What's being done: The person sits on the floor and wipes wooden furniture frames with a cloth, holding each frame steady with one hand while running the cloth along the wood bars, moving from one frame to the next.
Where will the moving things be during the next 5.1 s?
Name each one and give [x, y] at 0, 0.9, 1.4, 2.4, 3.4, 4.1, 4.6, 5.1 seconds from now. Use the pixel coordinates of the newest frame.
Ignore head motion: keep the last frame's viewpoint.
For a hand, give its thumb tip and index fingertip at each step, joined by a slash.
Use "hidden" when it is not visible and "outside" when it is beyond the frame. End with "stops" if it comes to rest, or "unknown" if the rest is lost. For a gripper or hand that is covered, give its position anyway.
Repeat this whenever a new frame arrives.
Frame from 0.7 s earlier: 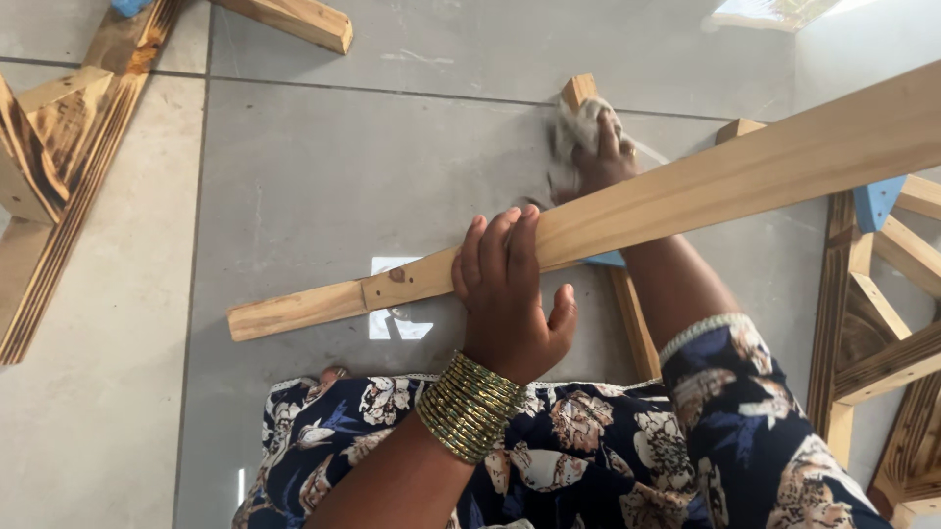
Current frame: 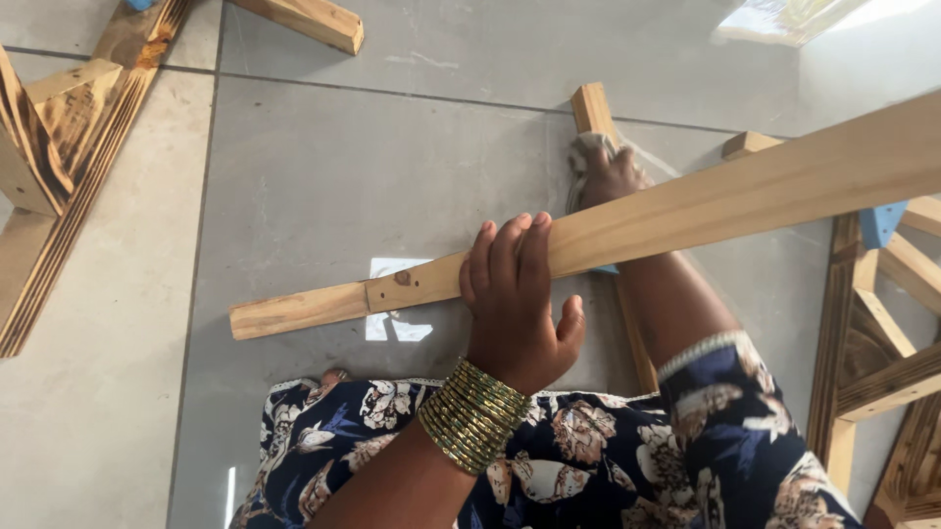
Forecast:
grey wiping cloth: [591, 157] hidden hidden hidden [655, 302] [614, 331] [595, 322] [578, 313]
left hand: [571, 305]/[539, 219] [568, 291]/[537, 204] [551, 284]/[522, 198] [549, 285]/[521, 199] [557, 270]/[528, 190] [544, 252]/[497, 201] [546, 251]/[499, 200] [513, 256]/[479, 197]
right hand: [588, 189]/[591, 154] [605, 233]/[618, 207] [545, 277]/[535, 251] [576, 236]/[569, 223] [661, 322]/[649, 302] [619, 334]/[616, 321] [590, 342]/[596, 333] [575, 314]/[579, 296]

